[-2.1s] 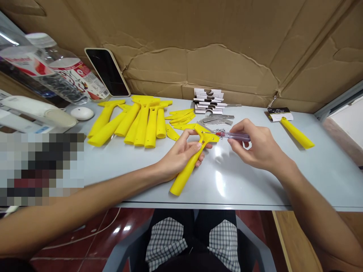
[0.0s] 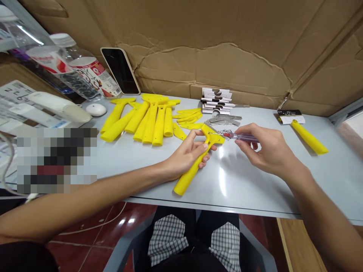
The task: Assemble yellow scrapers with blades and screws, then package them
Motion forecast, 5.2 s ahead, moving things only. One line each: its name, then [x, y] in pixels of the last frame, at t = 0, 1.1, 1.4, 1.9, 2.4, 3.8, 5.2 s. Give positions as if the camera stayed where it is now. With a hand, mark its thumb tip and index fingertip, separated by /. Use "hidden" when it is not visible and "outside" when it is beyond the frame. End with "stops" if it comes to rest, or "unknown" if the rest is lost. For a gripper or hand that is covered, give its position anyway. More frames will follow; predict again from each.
yellow scraper with blade: [195, 162] [195, 164] [195, 163] [195, 163] [195, 164] [191, 160] [188, 150]
purple-handled screwdriver: [234, 136] [235, 138] [235, 138] [235, 138] [235, 138] [231, 138] [238, 129]
left hand: [212, 143]/[205, 138] [213, 144]/[206, 139] [213, 144]/[205, 139] [215, 143]/[207, 139] [215, 145]/[208, 139] [214, 148]/[205, 132] [203, 131]/[199, 128]
right hand: [238, 141]/[236, 137] [235, 139]/[237, 139] [235, 141]/[233, 139] [238, 136]/[236, 139] [235, 142]/[232, 139] [231, 139]/[230, 141] [235, 128]/[234, 130]

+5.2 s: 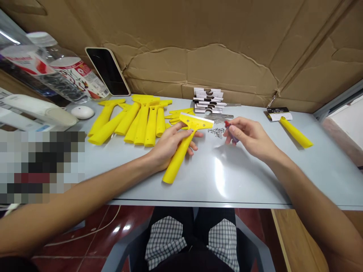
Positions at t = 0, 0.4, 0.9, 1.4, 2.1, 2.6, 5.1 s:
yellow scraper with blade: [181, 150] [181, 152] [181, 151] [180, 156] [193, 153] [198, 149] [215, 135]
purple-handled screwdriver: [229, 127] [246, 113] [244, 123] stops
right hand: [226, 126]/[226, 128] [243, 118]/[243, 117] [245, 125]/[244, 124] [243, 126]/[243, 125] [242, 126]/[243, 125] [242, 126]/[243, 124] [210, 140]/[213, 137]

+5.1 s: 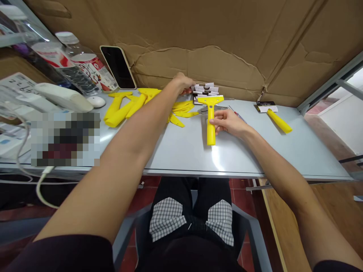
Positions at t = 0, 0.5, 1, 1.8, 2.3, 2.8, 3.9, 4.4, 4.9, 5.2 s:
yellow scraper with blade: [211, 119] [217, 114] [219, 112] [226, 107] [225, 107] [248, 89] [229, 96] [202, 122] [200, 118] [204, 122]
black and white packaging card: hidden [203, 80] [204, 95] [210, 103] [208, 104] [209, 111] [211, 105] [212, 106] [206, 95] [209, 97]
right hand: [207, 123]/[210, 122] [213, 115]/[214, 115] [214, 113]/[217, 112] [220, 108]/[225, 108] [219, 109]/[223, 107] [238, 90]/[243, 92] [243, 86]/[239, 95] [214, 106]/[219, 108] [206, 119]/[211, 105] [202, 120]/[212, 110]

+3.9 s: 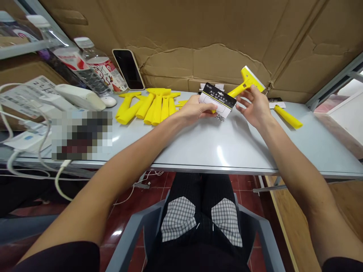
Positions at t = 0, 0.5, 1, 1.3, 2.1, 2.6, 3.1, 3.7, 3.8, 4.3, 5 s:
yellow scraper with blade: [235, 91] [209, 117] [206, 113] [211, 117] [215, 120] [220, 126] [218, 136] [215, 138] [215, 141] stops
black and white packaging card: [217, 100] [219, 101] [213, 90] [216, 92] [211, 93] [216, 100] [218, 111] [213, 117] [214, 120] [213, 123] [214, 123]
left hand: [219, 108]/[217, 102] [220, 107]/[217, 102] [216, 97]/[212, 96] [221, 101]/[214, 98] [212, 97]/[204, 91] [216, 105]/[213, 101] [210, 111]/[210, 110] [202, 113]/[204, 112] [200, 116]/[202, 115] [200, 119]/[203, 116] [195, 123]/[197, 116]
right hand: [249, 80]/[245, 90] [221, 100]/[225, 103] [213, 112]/[217, 100] [209, 115]/[219, 106] [213, 122]/[214, 107] [221, 107]/[223, 105] [225, 107]/[230, 106] [221, 112]/[224, 111] [221, 116]/[223, 116] [220, 120]/[223, 119] [233, 132]/[231, 122]

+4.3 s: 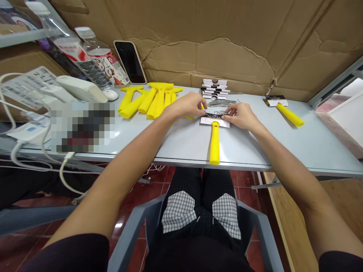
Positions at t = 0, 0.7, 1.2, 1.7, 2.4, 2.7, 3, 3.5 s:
yellow scraper with blade: [215, 139] [214, 138] [214, 138] [213, 140] [282, 145] [300, 111] [294, 107] [292, 114]
black and white packaging card: [216, 119] [216, 119] [216, 119] [214, 118] [268, 125] [288, 99] [283, 95] [283, 102]
left hand: [202, 115]/[205, 112] [198, 119]/[200, 112] [199, 124]/[200, 115] stops
right hand: [222, 116]/[225, 115] [235, 129]/[233, 119] [231, 132]/[232, 124] [207, 126]/[213, 124] [274, 136]/[266, 129] [288, 106]/[285, 102] [286, 102]/[284, 100] [286, 107]/[286, 104]

